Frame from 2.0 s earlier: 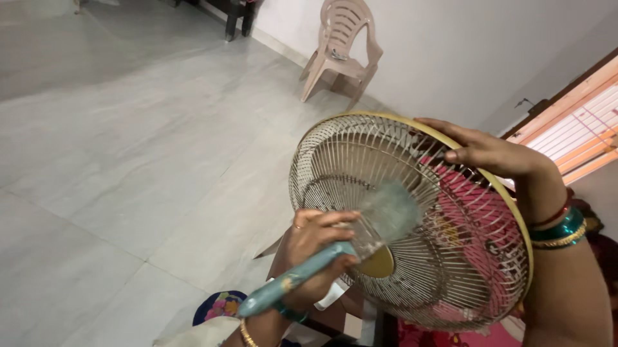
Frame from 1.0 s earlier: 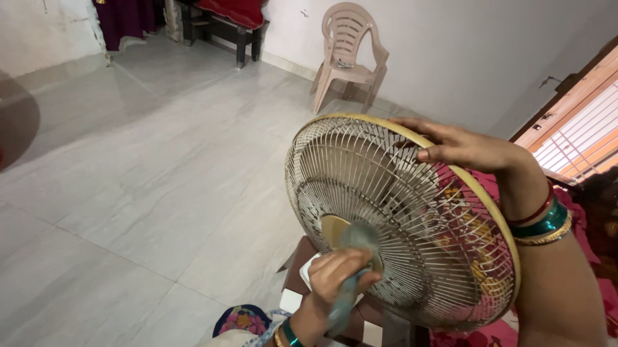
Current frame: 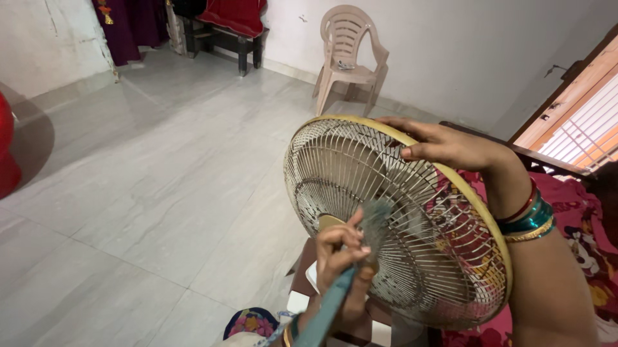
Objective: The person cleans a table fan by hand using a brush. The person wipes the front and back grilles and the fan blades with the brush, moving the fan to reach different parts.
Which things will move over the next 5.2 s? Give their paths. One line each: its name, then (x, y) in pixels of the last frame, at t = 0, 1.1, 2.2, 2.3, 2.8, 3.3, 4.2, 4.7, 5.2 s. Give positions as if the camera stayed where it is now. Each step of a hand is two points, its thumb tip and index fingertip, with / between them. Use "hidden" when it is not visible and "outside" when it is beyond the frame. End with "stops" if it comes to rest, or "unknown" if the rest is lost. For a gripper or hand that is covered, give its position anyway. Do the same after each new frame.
teal-handled paintbrush: (350, 272) (338, 251) (310, 262) (301, 268) (318, 261) (256, 193) (255, 218) (298, 236) (307, 266)
table fan with yellow rim: (396, 222) (399, 227) (397, 227) (396, 228) (380, 220) (377, 217) (381, 217) (374, 227) (381, 226)
left hand: (369, 267)/(365, 254) (360, 255)/(361, 252) (326, 258)/(326, 261) (319, 258)/(317, 254) (327, 265)/(325, 263) (270, 187)/(276, 179) (258, 213)/(269, 204) (313, 232)/(320, 226) (314, 263)/(317, 265)
right hand: (400, 154)/(381, 121) (403, 166)/(386, 126) (423, 164)/(397, 126) (422, 170)/(399, 131) (421, 172)/(407, 134) (424, 178)/(414, 137) (435, 183)/(423, 141) (418, 190)/(404, 141) (422, 189)/(399, 142)

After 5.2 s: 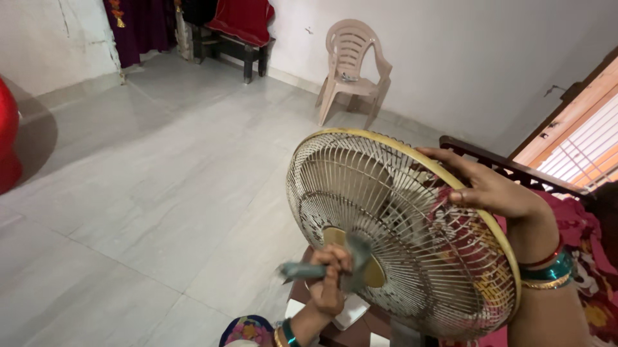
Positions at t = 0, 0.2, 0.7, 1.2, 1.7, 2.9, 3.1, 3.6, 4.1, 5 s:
teal-handled paintbrush: (326, 270) (345, 268) (348, 270) (327, 255) (490, 250) (469, 292) (456, 278) (445, 298) outside (438, 291)
table fan with yellow rim: (403, 233) (403, 237) (408, 235) (417, 247) outside (394, 243) (392, 237) (382, 228) (386, 223) (381, 220)
left hand: (334, 267)/(337, 269) (360, 264)/(361, 262) (360, 268)/(358, 269) (318, 247)/(346, 248) (530, 262)/(536, 247) (372, 270)/(347, 209) (383, 270)/(335, 206) (354, 272)/(314, 205) (343, 271)/(312, 206) (336, 276)/(310, 215)
right hand: (447, 197)/(422, 152) (442, 199)/(415, 153) (436, 198)/(416, 151) (405, 192)/(406, 154) (494, 312)/(528, 259) (444, 299)/(465, 277) (434, 281)/(452, 264) (419, 308)/(442, 283) outside/(408, 330) (402, 283)/(434, 270)

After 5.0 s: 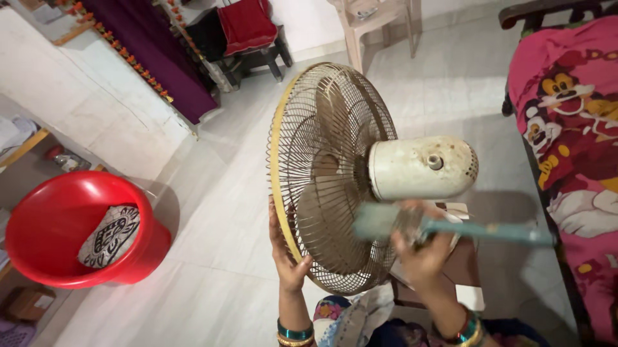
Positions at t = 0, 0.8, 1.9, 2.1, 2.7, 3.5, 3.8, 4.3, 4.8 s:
teal-handled paintbrush: (435, 227) (377, 283) (420, 165) (350, 168) (403, 183) (352, 206) (353, 205) (282, 274) (454, 228)
table fan with yellow rim: (350, 181) (337, 189) (341, 189) (343, 201) (347, 199) (350, 198) (350, 182) (357, 177) (361, 179)
left hand: (312, 255)/(271, 212) (284, 250)/(276, 211) (306, 259)/(274, 222) (307, 262)/(274, 227) (309, 260)/(277, 227) (308, 262)/(278, 229) (310, 260)/(279, 229) (315, 266)/(295, 233) (330, 273)/(294, 247)
right hand: (393, 234)/(422, 207) (342, 273)/(375, 252) (378, 185)/(400, 151) (317, 202)/(326, 156) (359, 194)/(360, 164) (337, 215)/(313, 204) (333, 217)/(315, 208) (287, 284)/(267, 279) (422, 221)/(431, 201)

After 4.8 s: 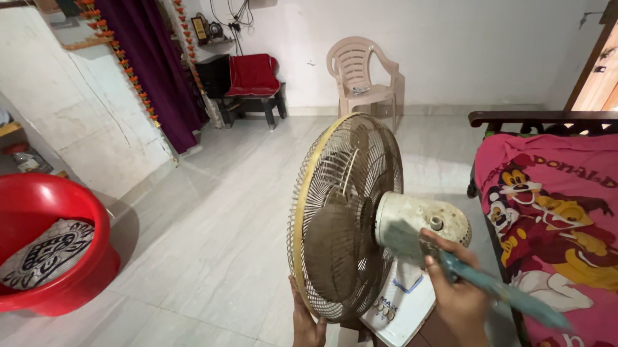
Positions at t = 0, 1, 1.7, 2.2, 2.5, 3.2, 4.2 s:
teal-handled paintbrush: (459, 268) (464, 282) (432, 300) (419, 316) (408, 299) (412, 307) (416, 321)
left hand: (325, 311)/(291, 281) (319, 316)/(275, 279) (313, 310)/(286, 279) (311, 309)/(288, 279) (307, 308)/(288, 282) (302, 314)/(283, 289) (303, 324)/(286, 299)
right hand: (430, 260)/(439, 242) (431, 275)/(449, 261) (399, 293)/(413, 274) (397, 299)/(406, 288) (394, 291)/(402, 276) (404, 308)/(405, 295) (396, 319)/(406, 303)

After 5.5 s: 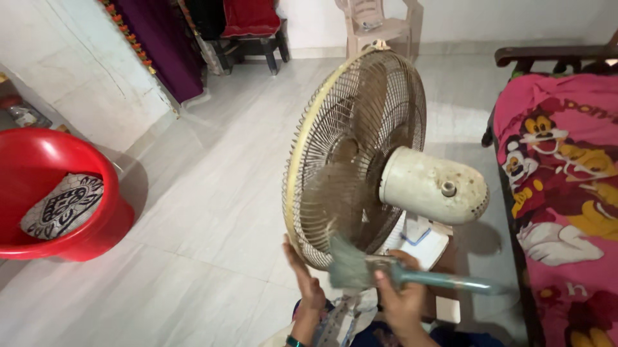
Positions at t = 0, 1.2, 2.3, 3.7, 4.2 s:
teal-handled paintbrush: (404, 276) (343, 308) (333, 298) (442, 224) (303, 122)
table fan with yellow rim: (372, 169) (385, 180) (349, 184) (354, 178) (349, 190)
left hand: (313, 270)/(288, 241) (322, 285)/(303, 252) (340, 286)/(298, 249) (331, 273)/(305, 243) (332, 273)/(306, 244)
right hand: (378, 272)/(390, 254) (338, 340)/(329, 320) (328, 303)/(338, 300) (417, 217)/(431, 199) (297, 136)/(291, 117)

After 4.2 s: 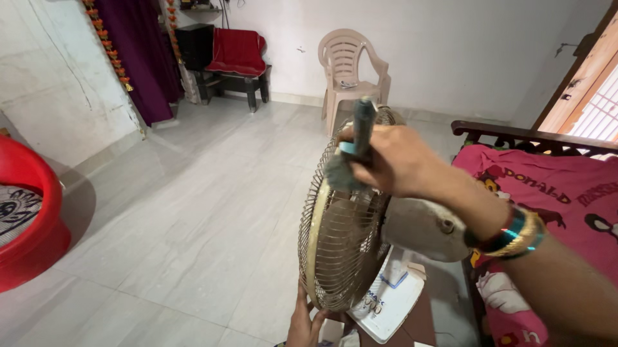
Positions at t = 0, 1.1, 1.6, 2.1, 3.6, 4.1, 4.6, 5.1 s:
teal-handled paintbrush: (355, 149) (317, 155) (354, 138) (494, 179) (429, 161) (414, 141) (387, 142) (396, 145)
table fan with yellow rim: (367, 220) (363, 218) (385, 221) (417, 223) (436, 215) (427, 215) stops
left hand: (326, 307)/(300, 275) (322, 308)/(297, 276) (322, 301)/(283, 268) (369, 174)/(338, 142) (342, 169)/(347, 138) (355, 164)/(350, 142) (362, 167)/(355, 147) (357, 168)/(352, 147)
right hand: (348, 161)/(344, 144) (336, 170)/(322, 156) (365, 161)/(362, 150) (454, 172)/(448, 158) (422, 191)/(407, 172) (412, 138)/(403, 123) (386, 150)/(385, 147) (394, 154)/(388, 143)

